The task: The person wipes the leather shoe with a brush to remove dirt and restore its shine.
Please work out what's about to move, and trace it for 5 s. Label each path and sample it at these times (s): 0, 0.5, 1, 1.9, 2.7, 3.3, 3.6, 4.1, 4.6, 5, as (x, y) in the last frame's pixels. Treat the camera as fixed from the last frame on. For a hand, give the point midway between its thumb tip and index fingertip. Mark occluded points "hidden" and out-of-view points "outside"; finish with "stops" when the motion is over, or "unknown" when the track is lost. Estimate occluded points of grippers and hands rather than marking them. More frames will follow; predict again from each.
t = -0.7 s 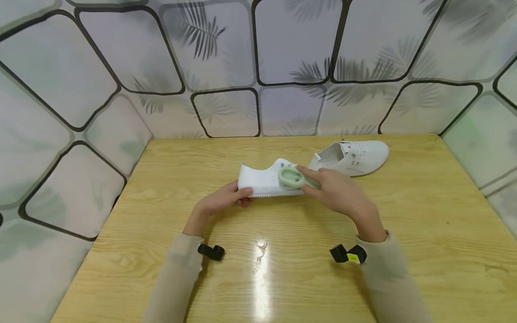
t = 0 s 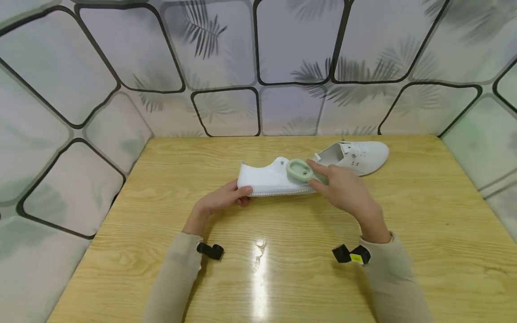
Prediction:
pale green shoe brush: (306, 172) (301, 181) (303, 185) (310, 184) (310, 184) (310, 178) (314, 184) (317, 178) (311, 178) (318, 177)
right hand: (307, 173) (305, 178) (305, 180) (309, 180) (312, 181) (311, 179) (314, 183) (316, 178) (314, 178) (318, 177)

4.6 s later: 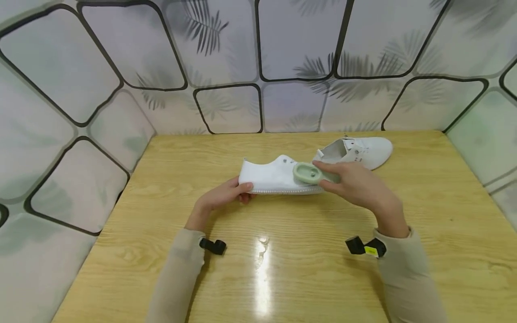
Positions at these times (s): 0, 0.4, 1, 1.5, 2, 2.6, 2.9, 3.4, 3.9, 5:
pale green shoe brush: (313, 175) (321, 174) (315, 181) (325, 180) (335, 175) (326, 173) (336, 168) (324, 171) (318, 173) (340, 176)
right hand: (316, 174) (321, 174) (318, 177) (326, 176) (333, 172) (329, 171) (335, 168) (325, 170) (323, 172) (340, 171)

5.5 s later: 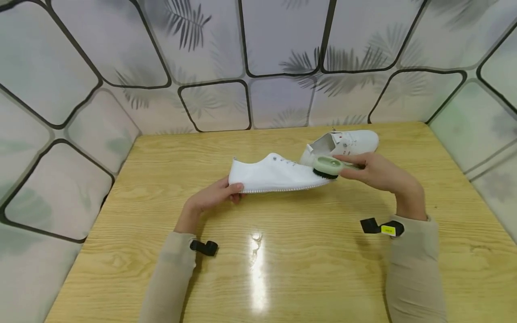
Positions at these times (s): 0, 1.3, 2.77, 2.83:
white leather shoe: (279, 175) (281, 184) (284, 194) (282, 200)
pale green shoe brush: (333, 167) (331, 180) (337, 190) (329, 194)
left hand: (243, 187) (244, 191) (253, 199) (253, 202)
right hand: (333, 165) (332, 183) (338, 190) (335, 193)

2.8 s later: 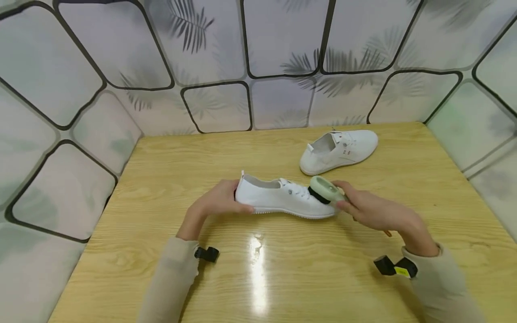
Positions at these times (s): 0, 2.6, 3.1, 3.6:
pale green shoe brush: (330, 192) (336, 202) (339, 195) (341, 188)
right hand: (336, 191) (343, 200) unknown

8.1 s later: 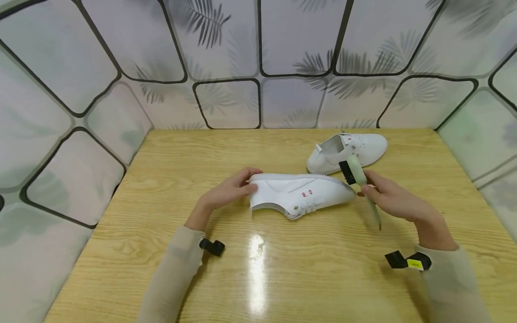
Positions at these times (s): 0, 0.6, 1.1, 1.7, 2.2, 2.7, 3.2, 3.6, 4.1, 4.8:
white leather shoe: (298, 194) (293, 202) (288, 204) (292, 206) (290, 205) (288, 207) (294, 203) stops
pale green shoe brush: (359, 178) (288, 184) (270, 190) (275, 194) (275, 191) (270, 197) (280, 197) (284, 186) (286, 179) (287, 182)
right hand: (357, 178) (296, 186) (278, 189) (282, 188) (279, 189) (278, 191) (287, 190) (290, 183) stops

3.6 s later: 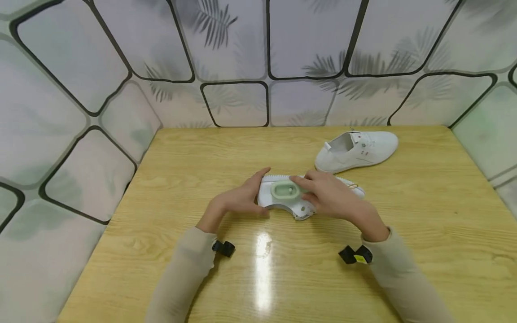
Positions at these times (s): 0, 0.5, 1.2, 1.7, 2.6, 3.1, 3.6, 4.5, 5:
white leather shoe: (300, 203) (299, 203) (298, 205) (297, 207) (298, 209) (297, 206) (298, 204) (292, 186) (295, 185)
pale green shoe brush: (288, 190) (291, 183) (292, 186) (285, 193) (297, 198) (304, 195) (307, 192) (294, 201) (299, 202)
right hand: (295, 187) (297, 188) (297, 189) (294, 193) (302, 194) (305, 194) (307, 190) (304, 198) (306, 198)

